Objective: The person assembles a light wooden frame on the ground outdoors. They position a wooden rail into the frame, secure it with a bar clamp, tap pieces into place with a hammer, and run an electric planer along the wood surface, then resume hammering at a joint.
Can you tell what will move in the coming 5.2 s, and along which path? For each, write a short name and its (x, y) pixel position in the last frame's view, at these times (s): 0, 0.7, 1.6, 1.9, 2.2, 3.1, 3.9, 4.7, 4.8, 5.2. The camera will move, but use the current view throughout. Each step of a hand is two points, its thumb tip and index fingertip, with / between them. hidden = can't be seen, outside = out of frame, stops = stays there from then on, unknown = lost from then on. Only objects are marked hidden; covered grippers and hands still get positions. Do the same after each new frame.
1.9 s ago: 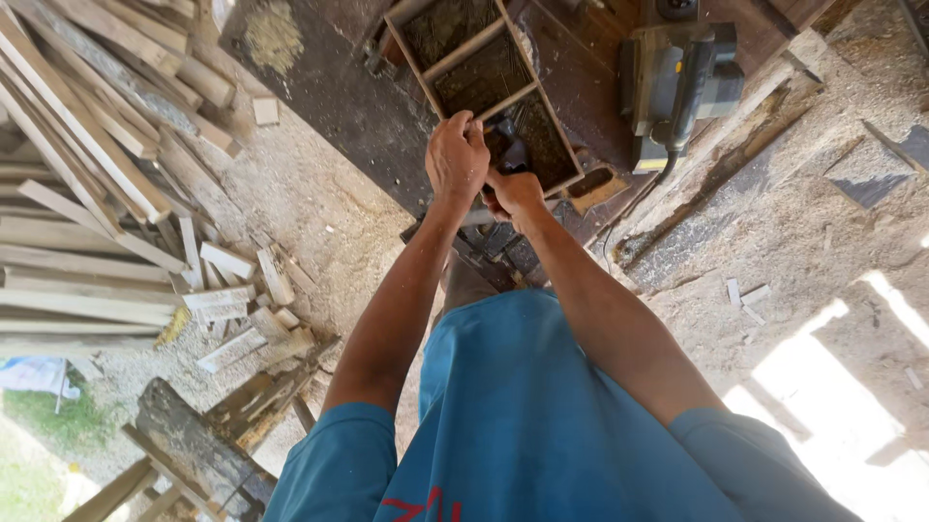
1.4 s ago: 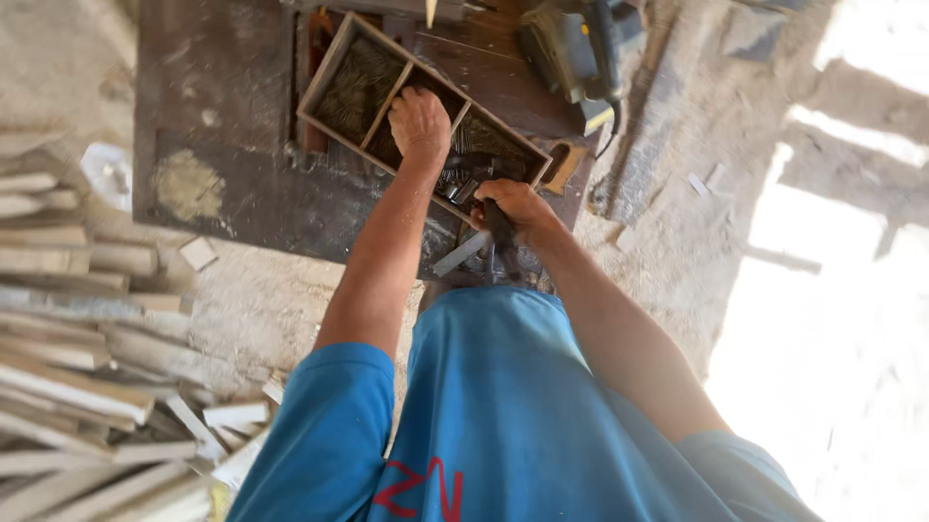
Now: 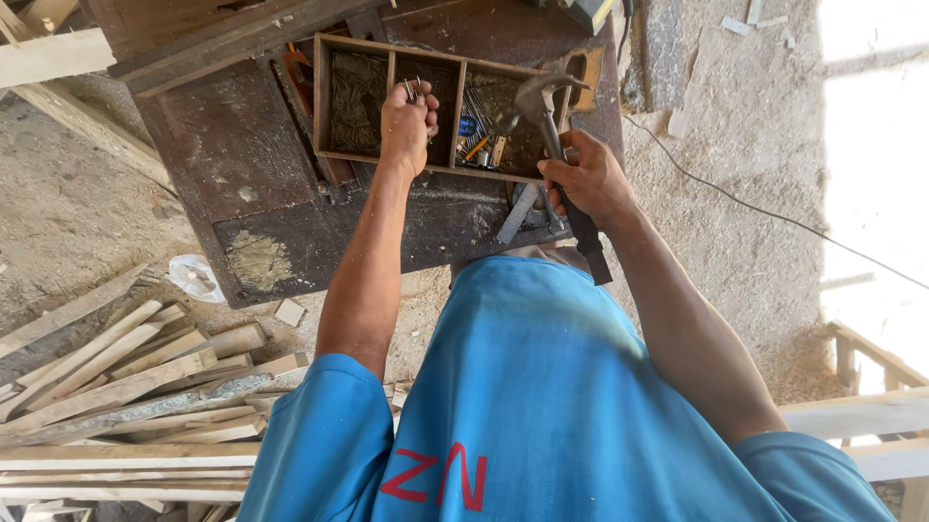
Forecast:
claw hammer with black handle: (560, 162) (712, 247) (684, 484) (644, 467) (606, 472) (621, 463) (627, 468) (624, 459) (626, 445) (622, 453)
handful of nails: (412, 91) hidden (686, 407) (686, 433) (676, 459) (659, 446) hidden hidden hidden hidden
single nail: hidden hidden (719, 486) (687, 475) (649, 478) hidden hidden hidden hidden hidden
left hand: (426, 98)/(434, 86) (675, 258)/(682, 262) (688, 425)/(694, 420) (680, 443)/(681, 449) (670, 478)/(666, 474) (642, 445)/(635, 446) (623, 445)/(618, 447) (618, 444)/(615, 440) (615, 440)/(614, 434) (629, 476)/(633, 460)
right hand: (543, 164)/(548, 156) (718, 255)/(712, 257) (728, 503)/(708, 494) (683, 492)/(670, 480) (643, 495)/(636, 484) (644, 488)/(634, 476) (650, 485)/(649, 459) (651, 471)/(639, 456) (643, 456)/(636, 438) (652, 466)/(648, 446)

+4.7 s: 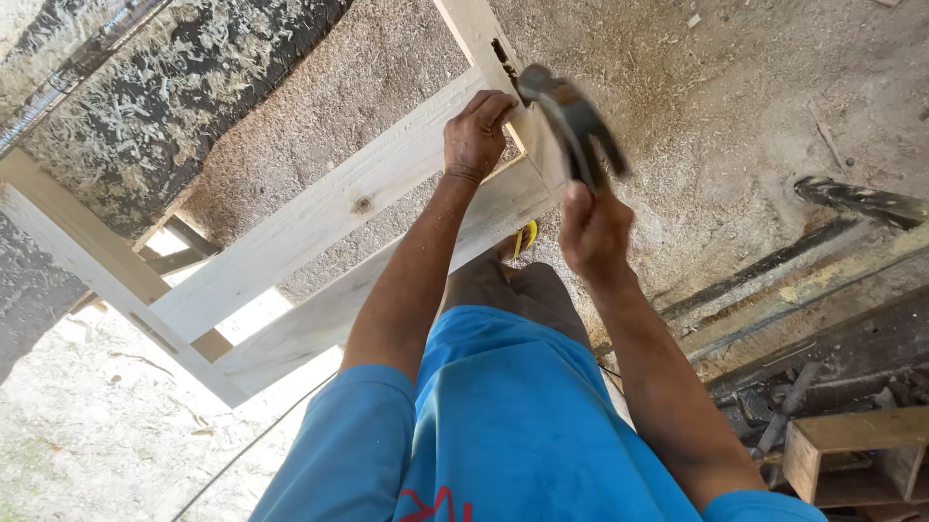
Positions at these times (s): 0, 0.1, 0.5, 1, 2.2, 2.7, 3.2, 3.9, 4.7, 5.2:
claw hammer with black handle: (572, 145) (543, 140) (583, 156) (562, 152) (646, 250) (612, 235) (544, 146) (612, 159) (542, 138) (558, 104)
left hand: (511, 101)/(513, 103) (511, 101)/(513, 106) (477, 56)/(464, 74) (518, 72)/(464, 101) (517, 50)/(480, 91) (515, 52)/(486, 79) (513, 50)/(482, 73) (512, 58)/(476, 86) (513, 129)/(547, 129) (497, 134)/(523, 165)
right hand: (576, 186)/(573, 177) (556, 172)/(557, 178) (580, 195)/(566, 198) (558, 187)/(556, 180) (588, 230)/(580, 213) (565, 204)/(562, 184) (552, 178)/(550, 183) (592, 194)/(573, 204) (516, 170)/(517, 166) (522, 140)/(537, 154)

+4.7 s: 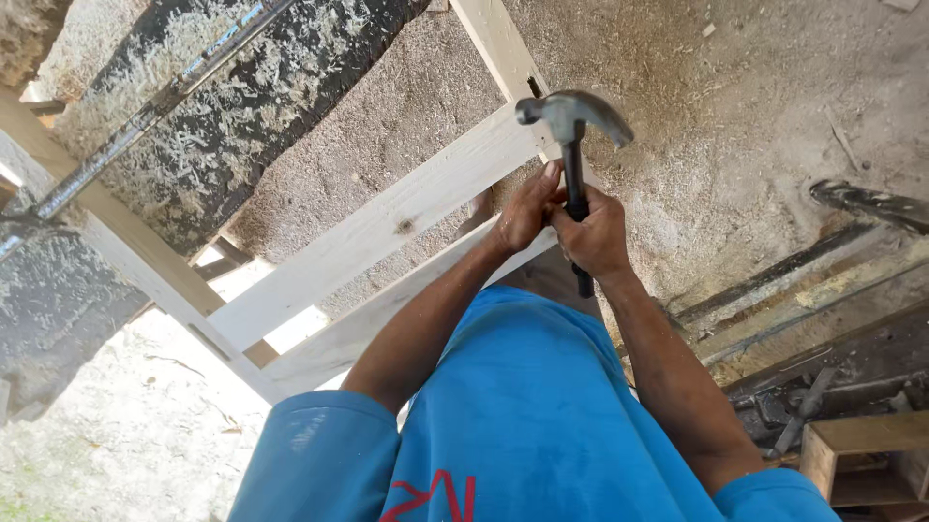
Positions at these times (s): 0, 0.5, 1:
claw hammer with black handle: (573, 174) (590, 146) (559, 149)
left hand: (547, 166)/(576, 162) (530, 170)/(553, 196) (534, 139)/(556, 182)
right hand: (549, 204)/(550, 199) (556, 179)/(570, 190) (539, 192)/(559, 186)

